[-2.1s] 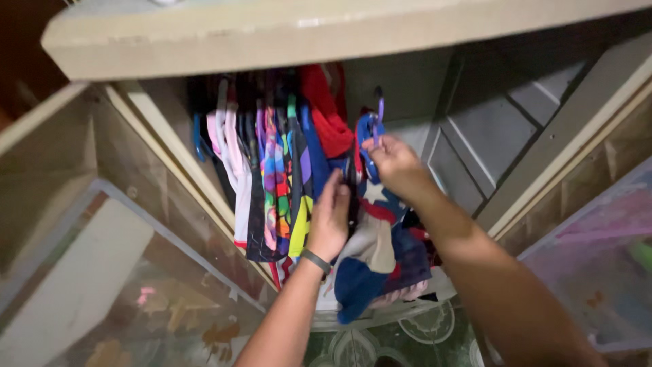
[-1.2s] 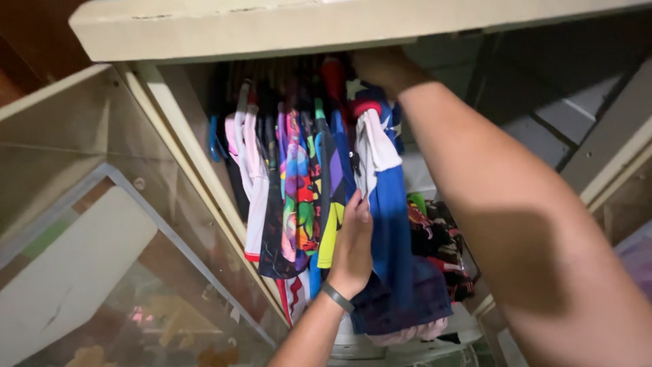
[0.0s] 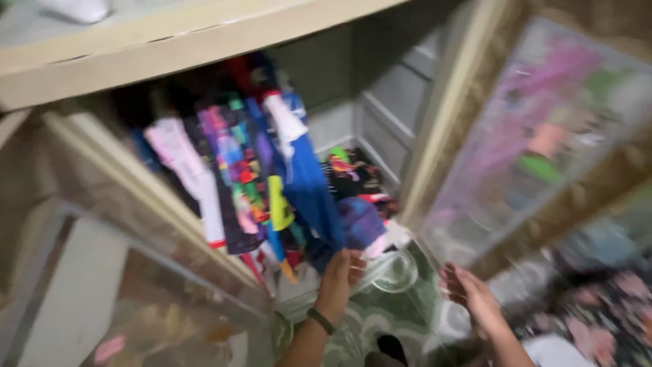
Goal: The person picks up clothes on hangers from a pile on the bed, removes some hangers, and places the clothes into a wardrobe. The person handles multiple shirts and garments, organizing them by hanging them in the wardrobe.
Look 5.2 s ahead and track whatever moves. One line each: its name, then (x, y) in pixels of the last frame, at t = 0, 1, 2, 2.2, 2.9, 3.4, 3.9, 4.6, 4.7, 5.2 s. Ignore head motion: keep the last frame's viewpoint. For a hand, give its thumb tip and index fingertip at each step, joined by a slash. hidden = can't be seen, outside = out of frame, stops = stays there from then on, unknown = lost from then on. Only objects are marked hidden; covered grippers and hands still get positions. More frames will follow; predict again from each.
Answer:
white Among Us T-shirt on red hanger: (555, 353) (555, 353) (555, 353) (555, 353) (555, 353) (555, 353) (555, 353) (555, 353) (555, 353) outside
left hand: (343, 253)/(359, 256) outside outside outside outside outside outside outside outside outside
right hand: (460, 268)/(448, 262) outside outside outside outside outside outside outside outside outside

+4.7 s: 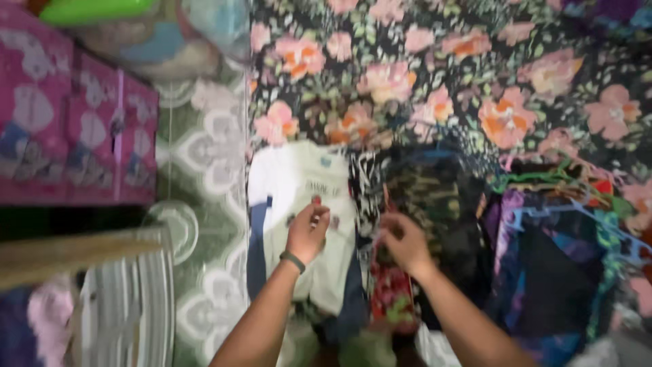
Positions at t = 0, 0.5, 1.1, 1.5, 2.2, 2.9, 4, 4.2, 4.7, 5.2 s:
white Among Us T-shirt on red hanger: (309, 219) (314, 216) (315, 219) (311, 234) (314, 230) (313, 261) (307, 273) (308, 271) (306, 282) (310, 284)
navy and white V-neck shirt on hanger: hidden (321, 137) (321, 137) (321, 137) (295, 137) (276, 182) (257, 224) (261, 221) (262, 241) (246, 259)
slate blue pants: (259, 245) (259, 245) (259, 245) (259, 245) (283, 224) (310, 202) (302, 218) (298, 216) (300, 226) (298, 231)
black and white patterned garment on hanger: (365, 194) (365, 194) (381, 183) (385, 181) (367, 177) stops
left hand: (327, 213)/(327, 211) (324, 163)/(318, 154) (303, 169)/(303, 158) (305, 201)/(301, 192) (304, 168)/(296, 154) (293, 223)/(294, 218) (298, 256)/(297, 228) (296, 239)/(319, 226) (301, 265)/(319, 241) (310, 250)/(313, 246)
right hand: (384, 227)/(383, 215) (353, 224)/(351, 206) (376, 215)/(394, 187) (384, 210)/(405, 188) (345, 197)/(349, 172) (352, 223)/(351, 186) (355, 236)/(351, 222) (348, 228)/(346, 222) (360, 242)/(361, 241) (350, 258)/(356, 244)

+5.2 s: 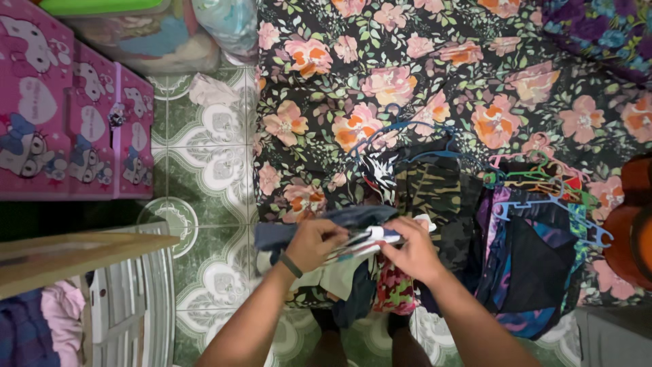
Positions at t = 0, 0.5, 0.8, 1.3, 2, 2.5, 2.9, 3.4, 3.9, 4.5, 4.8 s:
white Among Us T-shirt on red hanger: (331, 270) (340, 271) (343, 285) (349, 300) (358, 325) (369, 309) (381, 302) (380, 304) (354, 335) outside outside
navy and white V-neck shirt on hanger: (351, 238) (359, 239) (354, 263) (360, 274) (357, 300) (357, 280) (370, 276) (386, 274) (372, 305) outside hidden
slate blue pants: (321, 222) (326, 221) (331, 233) (335, 242) (340, 255) (333, 216) (329, 205) (340, 210) stops
left hand: (342, 238)/(343, 234) (335, 239)/(331, 239) (334, 257)/(335, 240) (350, 267)/(345, 258) (381, 265)/(371, 259) (338, 202)/(333, 196) (329, 202)/(318, 178) (365, 279)/(363, 278) (306, 316)/(294, 304) unknown
right hand: (380, 244)/(384, 232) (386, 250)/(394, 243) (389, 259)/(401, 254) (401, 280)/(419, 269) (397, 305)/(405, 294) (411, 300)/(424, 295) (425, 301)/(440, 295) (422, 295)/(442, 291) (400, 322)/(432, 310) outside outside

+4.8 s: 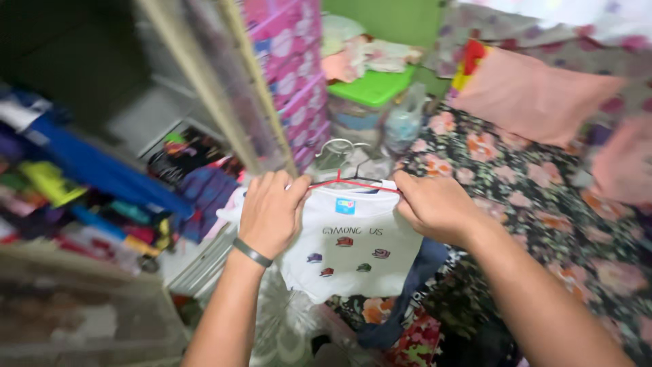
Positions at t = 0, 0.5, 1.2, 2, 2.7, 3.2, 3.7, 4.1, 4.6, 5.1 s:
blue and white star-print costume on hanger: (87, 155) (87, 155) (87, 155) (87, 155) (102, 133) (132, 102) (142, 90) (109, 54) stops
white Among Us T-shirt on red hanger: (346, 250) (227, 251) (118, 202) (106, 218) (113, 209) (120, 187) (89, 167) (98, 154) (122, 168) (97, 188)
navy and white V-neck shirt on hanger: (407, 270) (254, 244) (101, 191) (95, 202) (96, 190) (105, 165) (62, 136) (86, 139) (125, 136) (103, 123)
blue shirt with gold eagle print: hidden (47, 149) (47, 149) (47, 149) (68, 135) (80, 115) (85, 85) (72, 75) stops
left hand: (308, 196)/(307, 185) (180, 216)/(178, 208) (132, 207)/(125, 201) (102, 219)/(102, 219) (105, 229)/(102, 224) (115, 204)/(109, 200) (77, 146)/(75, 146) (70, 125)/(73, 126) (74, 135)/(76, 133) (28, 159)/(33, 158)
right hand: (399, 202)/(402, 191) (270, 222)/(267, 218) (153, 212)/(149, 210) (98, 181)/(93, 183) outside (41, 44)/(25, 22) (69, 45)/(78, 21) (94, 144)/(92, 136) (123, 120)/(124, 119) (86, 106)/(74, 109)

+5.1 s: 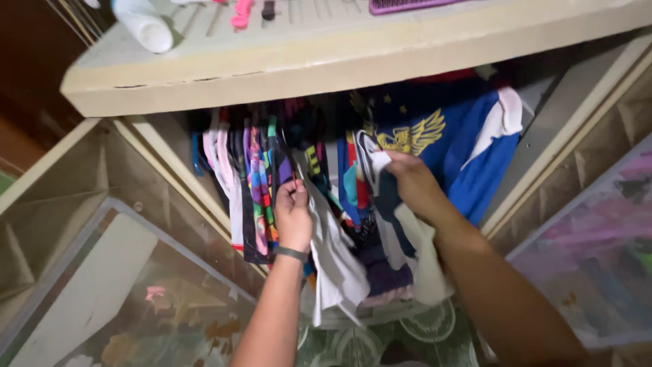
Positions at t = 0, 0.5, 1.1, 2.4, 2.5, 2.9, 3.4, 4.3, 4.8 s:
blue and white star-print costume on hanger: (487, 158) (487, 158) (487, 158) (487, 158) (487, 158) (487, 158) (470, 162) (446, 152) (427, 164)
white Among Us T-shirt on red hanger: (328, 250) (322, 256) (318, 246) (324, 185) (322, 176) (315, 182) (293, 177) stops
navy and white V-neck shirt on hanger: (399, 219) (348, 188) (347, 157) (325, 170) stops
blue shirt with gold eagle print: (418, 143) (418, 143) (418, 143) (418, 143) (418, 143) (418, 143) (395, 149) (323, 215) (324, 201)
red garment on hanger: (448, 77) (448, 77) (448, 77) (448, 77) (448, 77) (448, 77) (409, 93) (321, 128) (324, 107)
left hand: (302, 185)/(305, 183) (311, 171)/(319, 169) (308, 178)/(314, 165) (283, 148)/(285, 129) (283, 146)/(286, 128) (295, 163)/(295, 139) (309, 202)/(295, 183) (307, 142)/(304, 135) (309, 146)/(298, 128)
right hand: (389, 173)/(375, 166) (340, 111)/(337, 122) (339, 71)/(338, 70) (303, 85)/(293, 80) (292, 89)/(284, 86) (295, 118)/(298, 132) (431, 89)/(442, 56) (340, 107)/(339, 90) (435, 89)/(431, 76)

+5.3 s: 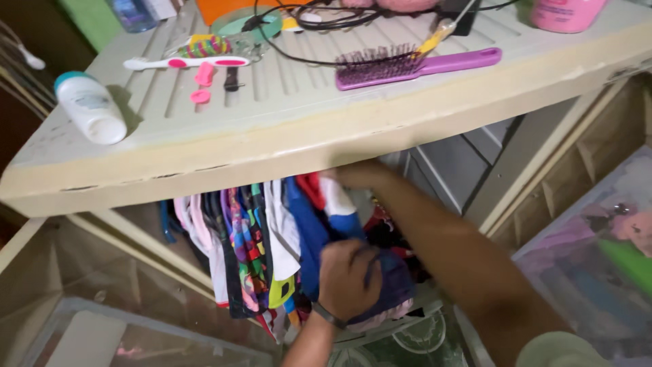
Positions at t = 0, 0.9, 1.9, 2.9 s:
blue and white star-print costume on hanger: (341, 209) (319, 221) (319, 221) hidden
left hand: (377, 264)/(374, 248) (344, 267)/(328, 234) outside outside
right hand: (319, 171)/(316, 154) (371, 250)/(376, 214) outside unknown

